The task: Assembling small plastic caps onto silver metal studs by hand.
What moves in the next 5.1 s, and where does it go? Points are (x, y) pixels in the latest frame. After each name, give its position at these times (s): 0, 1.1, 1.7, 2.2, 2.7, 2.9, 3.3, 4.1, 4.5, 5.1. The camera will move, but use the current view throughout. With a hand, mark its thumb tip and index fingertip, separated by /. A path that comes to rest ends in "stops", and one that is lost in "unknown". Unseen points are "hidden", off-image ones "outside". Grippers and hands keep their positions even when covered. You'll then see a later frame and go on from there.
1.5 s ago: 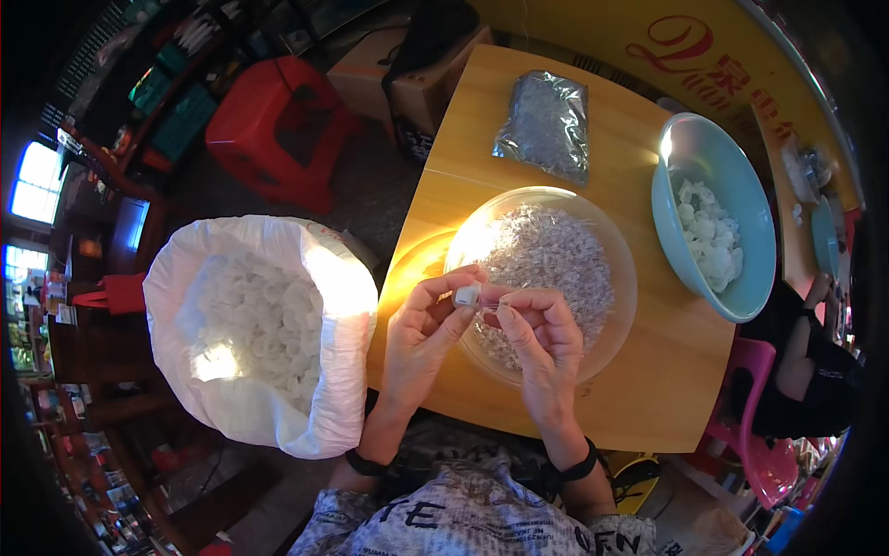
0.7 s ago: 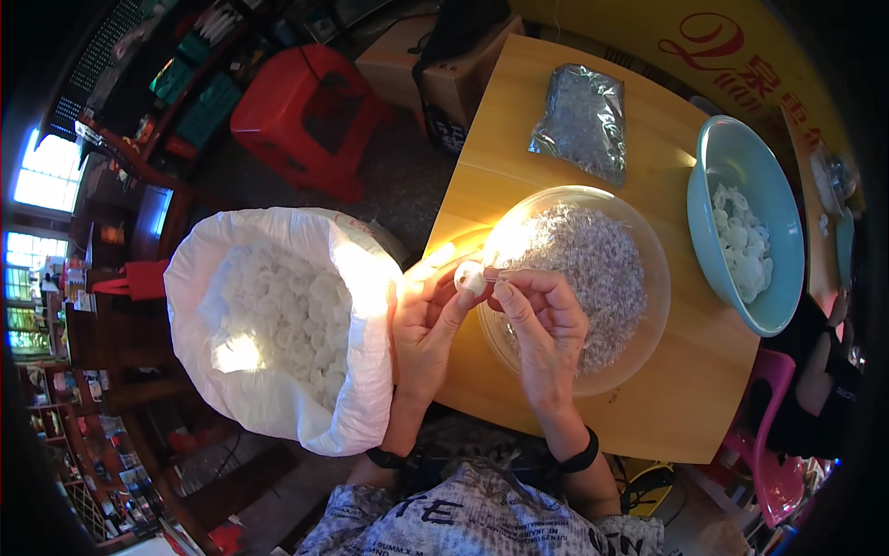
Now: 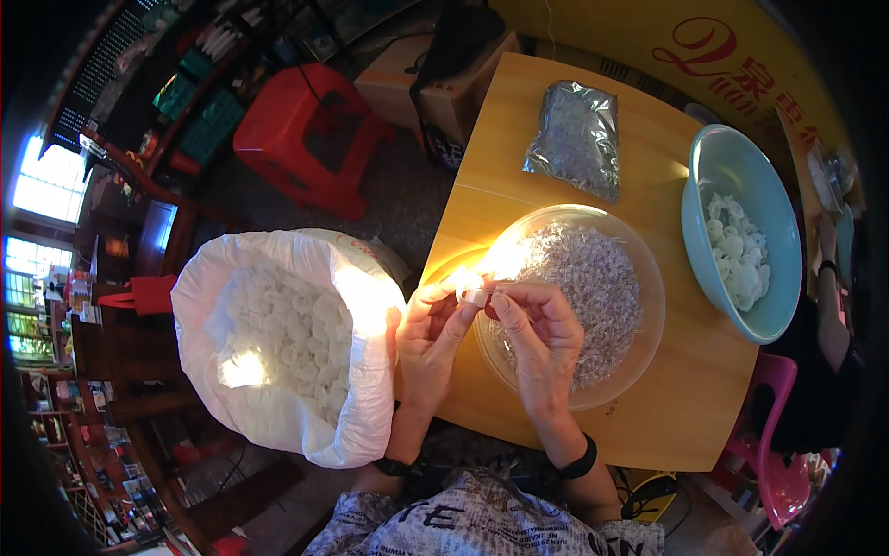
small white plastic cap: (472, 295) (481, 308) (525, 347) (551, 370) (739, 302) (774, 275) hidden hidden hidden hidden
small white plastic cap: hidden hidden hidden hidden hidden hidden hidden (336, 329) (311, 356) (511, 342)
clear-tipped stud with silver pins: (488, 295) (493, 303) (536, 348) (562, 373) hidden hidden hidden hidden hidden hidden
left hand: (469, 311)/(461, 282) (483, 332)/(468, 297) (518, 366)/(515, 337) (543, 388)/(546, 359) (419, 439)/(351, 376) (297, 389)/(266, 353) (344, 370)/(317, 320) (342, 346)/(335, 314) (332, 369)/(310, 334) (525, 362)/(518, 319)
right hand: (501, 305)/(502, 295) (506, 311)/(504, 300) (549, 346)/(544, 333) (574, 368)/(570, 356) (755, 319)/(755, 308) (788, 286)/(790, 283) (630, 322)/(633, 310) (585, 305)/(587, 303) (581, 333)/(579, 327) (593, 312)/(584, 306)

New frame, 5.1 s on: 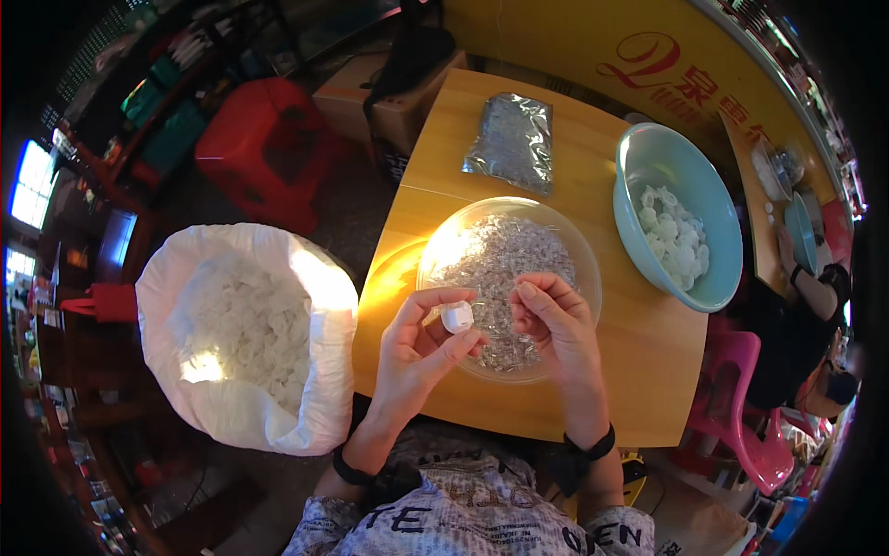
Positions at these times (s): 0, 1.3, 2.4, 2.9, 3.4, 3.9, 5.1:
small white plastic cap: (457, 317) (442, 312) (427, 283) (407, 282) (410, 283) (413, 283) (451, 314)
clear-tipped stud with silver pins: (513, 286) (470, 299) (449, 290) (420, 278) (424, 278) (427, 281) (465, 314)
left hand: (471, 334)/(462, 297) (457, 311)/(456, 306) (432, 295)/(426, 261) (412, 294)/(399, 269) (415, 299)/(399, 272) (417, 301)/(402, 270) (454, 335)/(443, 298)
right hand: (532, 288)/(523, 284) (490, 304)/(484, 294) (462, 302)/(462, 292) (434, 287)/(434, 279) (437, 284)/(437, 278) (439, 287)/(438, 280) (475, 316)/(467, 307)

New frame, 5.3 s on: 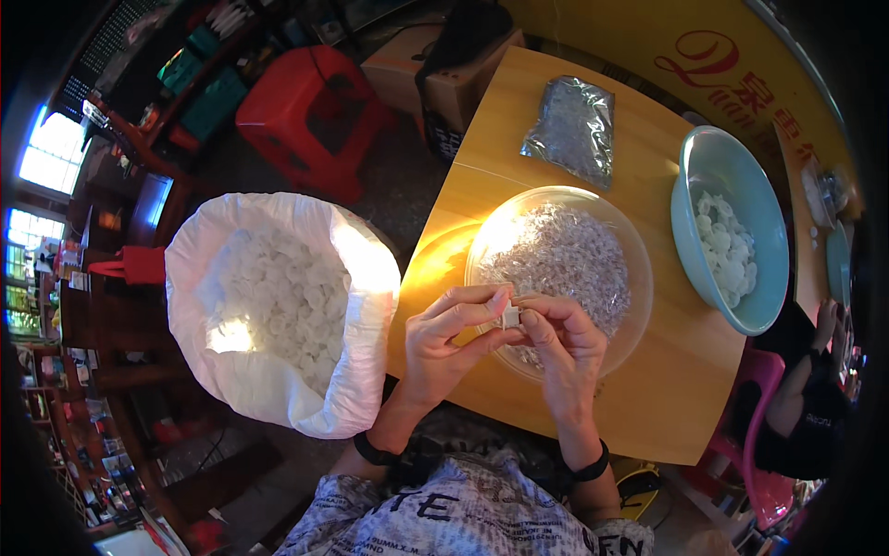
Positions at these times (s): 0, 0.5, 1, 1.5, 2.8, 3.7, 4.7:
small white plastic cap: (510, 316) (759, 268) hidden hidden hidden hidden hidden
small white plastic cap: hidden hidden hidden (288, 289) (471, 313) (465, 283) (460, 281)
clear-tipped stud with silver pins: hidden hidden hidden hidden (503, 306) (485, 290) (477, 276)
left hand: (508, 337)/(506, 302) (351, 333)/(322, 291) (338, 283)/(331, 260) (302, 298)/(281, 268) (492, 312)/(491, 307) (473, 299)/(464, 271) (444, 285)/(445, 257)
right hand: (531, 318)/(524, 308) (768, 286)/(768, 268) (766, 277)/(773, 263) (538, 313)/(535, 303) (519, 314)/(516, 300) (498, 301)/(498, 288) (486, 288)/(487, 276)

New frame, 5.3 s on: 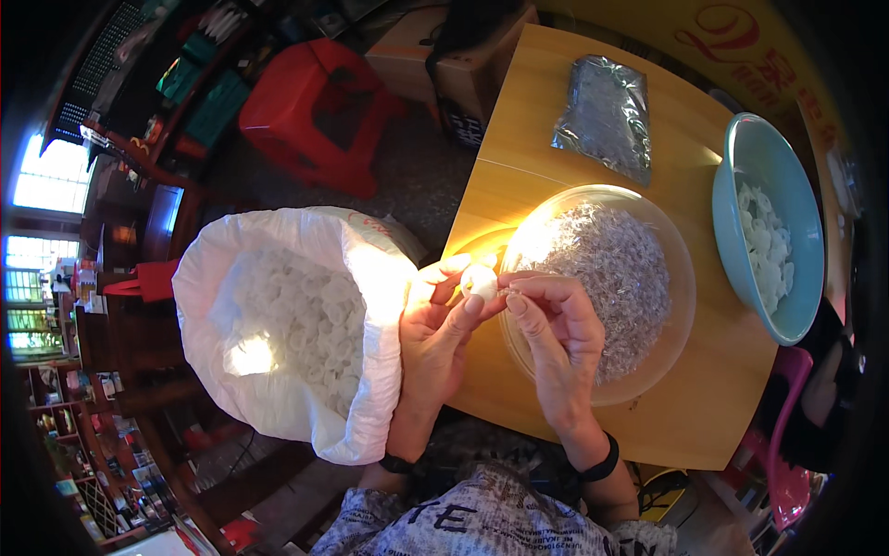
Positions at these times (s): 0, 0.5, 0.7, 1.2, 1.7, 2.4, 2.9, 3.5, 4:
small white plastic cap: (479, 282) (481, 283) (482, 283) (483, 291) (495, 303) (521, 325) (512, 324) (507, 317) (509, 327)
clear-tipped stud with silver pins: (501, 289) (501, 283) (501, 283) (500, 293) (513, 298) (537, 324) (532, 325) stops
left hand: (472, 297)/(466, 266) (479, 299)/(463, 270) (482, 300)/(465, 272) (482, 310)/(469, 280) (497, 329)/(487, 297) (519, 350)/(516, 319) (510, 347)/(505, 306) (503, 338)/(501, 298) (503, 349)/(502, 313)
right hand: (517, 305)/(517, 295) (513, 299)/(514, 286) (513, 299)/(514, 285) (513, 301)/(514, 290) (534, 303)/(528, 293) (552, 330)/(546, 318) (549, 340)/(547, 328) (545, 336)/(544, 327) (539, 340)/(541, 327)

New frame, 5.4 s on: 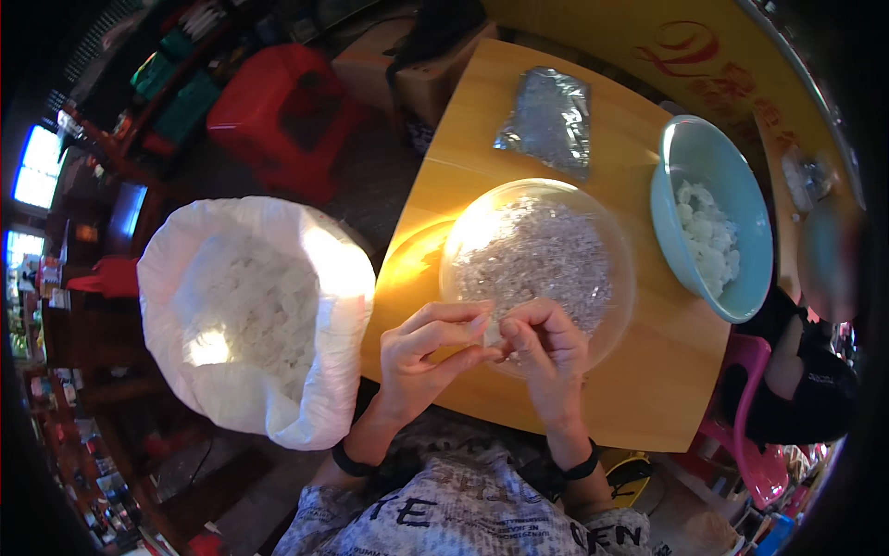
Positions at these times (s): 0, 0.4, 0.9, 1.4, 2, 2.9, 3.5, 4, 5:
small white plastic cap: hidden hidden hidden hidden hidden (473, 324) (452, 332) (427, 299) (443, 285)
clear-tipped stud with silver pins: hidden hidden hidden hidden hidden hidden (488, 316) (479, 285) (466, 285)
left hand: (484, 355)/(480, 330) (477, 368)/(463, 326) (282, 347)/(263, 325) (330, 309)/(323, 278) (323, 301)/(304, 287) (491, 342)/(493, 321) (482, 334)/(480, 324) (454, 293)/(450, 289) (455, 302)/(438, 264)
right hand: (506, 325)/(505, 323) (526, 338)/(529, 326) (742, 246)/(744, 244) (559, 288)/(555, 261) (558, 230)/(556, 219) (581, 256)/(583, 237) (502, 312)/(508, 301) (495, 287)/(491, 277) (482, 298)/(480, 285)

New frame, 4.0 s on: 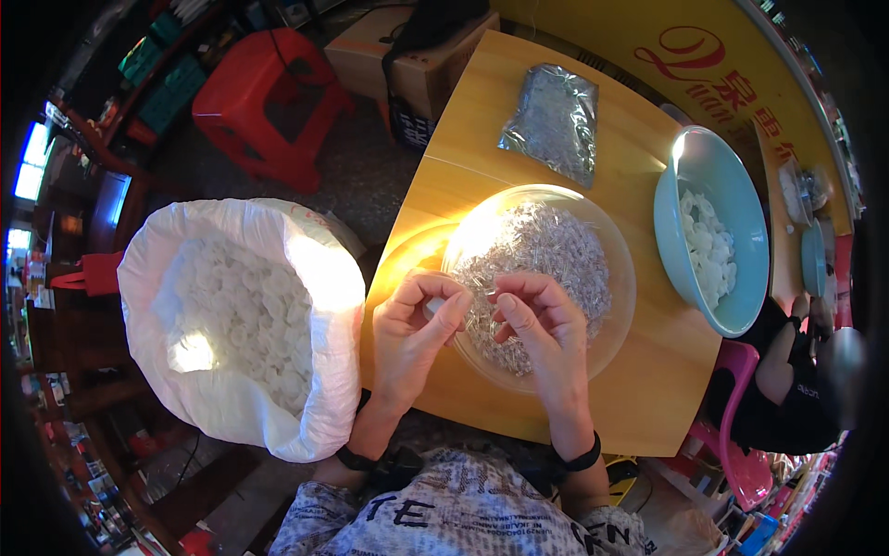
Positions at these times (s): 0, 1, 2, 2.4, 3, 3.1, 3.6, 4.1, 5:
small white plastic cap: (435, 307) (452, 293) (446, 293) (444, 293) (444, 292) (443, 291) (435, 288) stops
clear-tipped stud with silver pins: (490, 295) (479, 296) (467, 296) (462, 295) (462, 294) (461, 295) (450, 292) (441, 286) (450, 287)
left hand: (464, 302)/(459, 298) (464, 310)/(447, 270) stops
right hand: (507, 298)/(503, 287) (495, 310)/(492, 297) (483, 312)/(483, 296) (477, 310)/(476, 295) (475, 309)/(477, 296) (474, 309)/(476, 296) (463, 306)/(467, 291) (457, 300)/(458, 287) (464, 296)/(462, 284)

